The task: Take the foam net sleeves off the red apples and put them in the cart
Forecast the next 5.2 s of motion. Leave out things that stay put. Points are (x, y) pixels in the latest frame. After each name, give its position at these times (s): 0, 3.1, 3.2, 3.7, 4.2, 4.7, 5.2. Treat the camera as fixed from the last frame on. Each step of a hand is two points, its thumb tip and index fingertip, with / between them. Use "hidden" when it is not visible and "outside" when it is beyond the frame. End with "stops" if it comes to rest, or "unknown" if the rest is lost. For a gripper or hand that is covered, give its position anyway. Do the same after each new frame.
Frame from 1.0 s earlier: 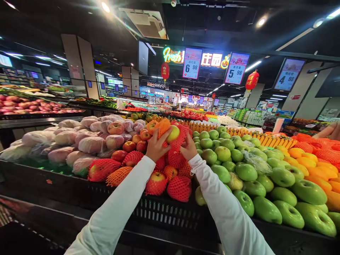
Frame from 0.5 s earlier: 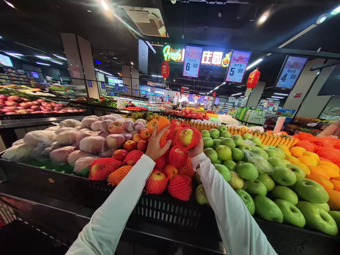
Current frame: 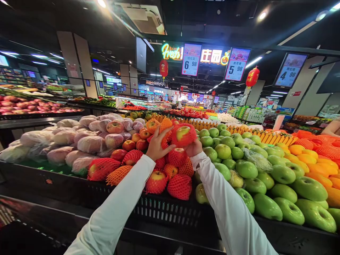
red-yellow apple in red foam net: (184, 135) (181, 142) (181, 142) (181, 142) (182, 142) hidden hidden
orange foam net sleeve: (166, 128) (106, 126) (119, 129) (135, 131) (152, 132) (168, 134) (169, 134)
red apple with yellow top: hidden (126, 127) (134, 133) (137, 140) hidden hidden hidden
left hand: (175, 144)/(172, 128) (138, 128)/(116, 124) (145, 134)/(126, 130) (150, 150)/(144, 144) (150, 146)/(145, 137) (169, 141)/(170, 127) (164, 140)/(167, 130)
right hand: (186, 134)/(183, 132) (193, 127)/(185, 129) (193, 127)/(185, 129) (191, 127)/(184, 130) (190, 128)/(185, 130) (173, 140)/(174, 128) (181, 135)/(181, 132)

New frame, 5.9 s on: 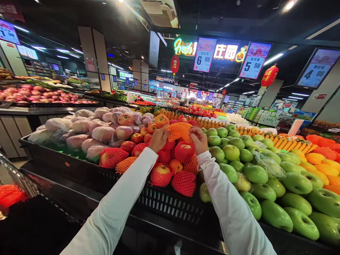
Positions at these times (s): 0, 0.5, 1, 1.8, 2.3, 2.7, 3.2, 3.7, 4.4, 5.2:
orange foam net sleeve: (179, 132) (178, 129) (178, 134) (187, 130) (196, 129) (198, 130) (195, 132) (196, 134) (190, 130) (183, 125)
red apple: (127, 147) (127, 147) (127, 147) (127, 147) (129, 141) (130, 137) (131, 131) (191, 126) (183, 138) (179, 135)
left hand: (171, 128)/(172, 132) (170, 126)/(163, 122) (180, 134)/(175, 134) (179, 136)/(178, 137) (145, 139)/(142, 141) unknown
right hand: (188, 133)/(188, 133) (184, 135)/(186, 133) (182, 137)/(178, 134) (196, 136)/(189, 132) (194, 131)/(198, 133) (200, 133)/(196, 129) (191, 130)/(194, 129) (190, 135)/(193, 127) (186, 144)/(184, 140) (190, 139)/(180, 133)

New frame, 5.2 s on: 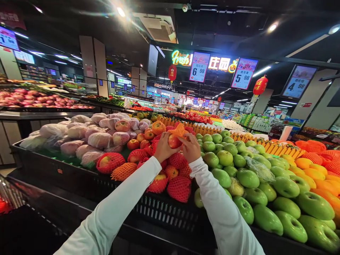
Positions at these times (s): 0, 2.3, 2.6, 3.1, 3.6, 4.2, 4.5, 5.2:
orange foam net sleeve: (179, 131) (181, 140) (177, 141) (179, 142) (167, 132) (128, 145) (129, 148) (124, 149)
red apple: (174, 141) (179, 141) (175, 142) (177, 142) (165, 131) (127, 145) (128, 148) (124, 150)
left hand: (180, 147)/(173, 136) (173, 132)/(171, 133) (171, 132)/(166, 132) (177, 138)/(178, 133) (173, 142)/(159, 121) (129, 154)/(124, 140) (131, 151)/(124, 146) (2, 247)/outside
right hand: (185, 145)/(176, 139) (177, 145)/(183, 136) (171, 149)/(182, 136) (176, 146)/(184, 132) (174, 146)/(187, 125) (172, 148)/(179, 134) (172, 148)/(179, 135) (173, 151)/(174, 150)

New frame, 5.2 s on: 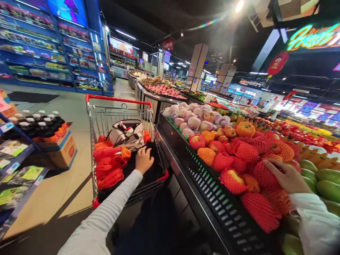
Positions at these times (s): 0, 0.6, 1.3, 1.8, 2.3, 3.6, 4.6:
red foam net sleeve: hidden (108, 160) (126, 149) (221, 117) (280, 146) (280, 153) (247, 123)
red foam net sleeve: hidden (110, 163) (128, 152) (223, 121) (283, 151) (293, 160) (309, 165)
left hand: (152, 157)/(151, 149) (113, 164)/(111, 162) (131, 152)/(129, 151) (219, 128)/(216, 124) (277, 155)/(277, 152) (277, 161)/(275, 158) (252, 132)/(250, 129)
right hand: (264, 163)/(261, 163) (264, 164)/(260, 164) (264, 163)/(259, 164) (277, 158)/(274, 155) (288, 156)/(283, 153) (295, 165)/(306, 160) (316, 164)/(303, 161)

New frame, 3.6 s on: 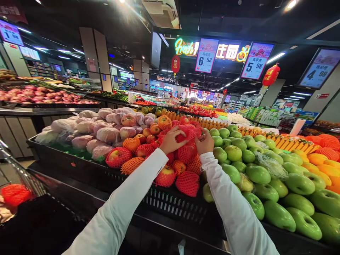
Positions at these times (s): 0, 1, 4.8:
red foam net sleeve: (186, 132) (158, 117) (187, 120)
red foam net sleeve: (193, 135) (200, 134) (196, 135)
left hand: (185, 140)/(184, 138) (164, 124)/(163, 121) (188, 133)/(183, 126)
right hand: (195, 137)/(198, 131) (201, 132)/(197, 132) (185, 138)/(189, 130)

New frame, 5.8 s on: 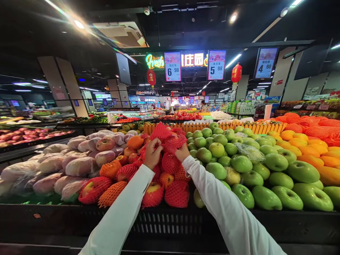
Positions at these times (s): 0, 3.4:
red foam net sleeve: (173, 144) (164, 141)
left hand: (162, 147)/(159, 148) (155, 137)/(159, 137)
right hand: (165, 148)/(169, 141) (158, 153)/(167, 135)

